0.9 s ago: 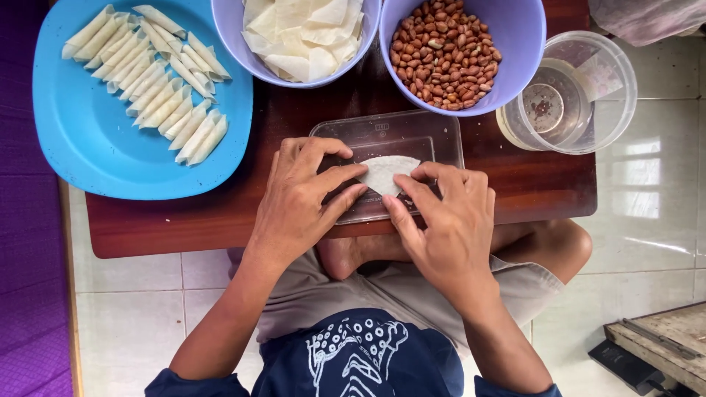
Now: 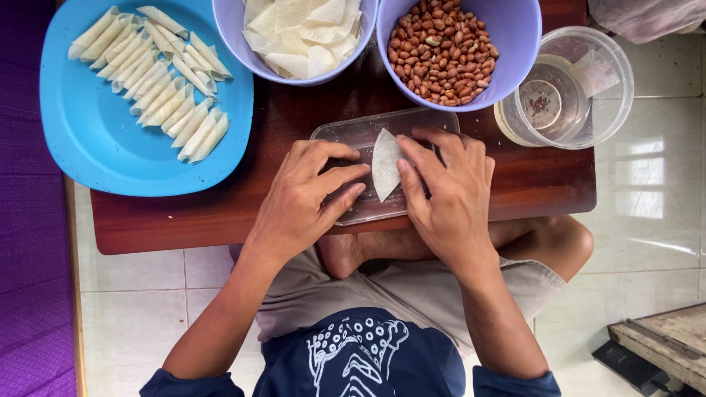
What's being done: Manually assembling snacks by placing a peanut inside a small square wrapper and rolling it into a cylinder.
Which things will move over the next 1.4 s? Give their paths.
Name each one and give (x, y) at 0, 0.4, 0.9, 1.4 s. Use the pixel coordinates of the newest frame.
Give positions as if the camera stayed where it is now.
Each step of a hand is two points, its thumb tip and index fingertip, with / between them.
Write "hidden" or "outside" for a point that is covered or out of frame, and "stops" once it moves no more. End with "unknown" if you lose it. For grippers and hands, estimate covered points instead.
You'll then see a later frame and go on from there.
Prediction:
left hand: (358, 189)/(365, 171) (363, 184)/(375, 161) (394, 44)/(407, 23) (393, 45)/(391, 29)
right hand: (400, 164)/(398, 140) (390, 183)/(390, 160) (417, 92)/(414, 47) (454, 40)/(440, 27)

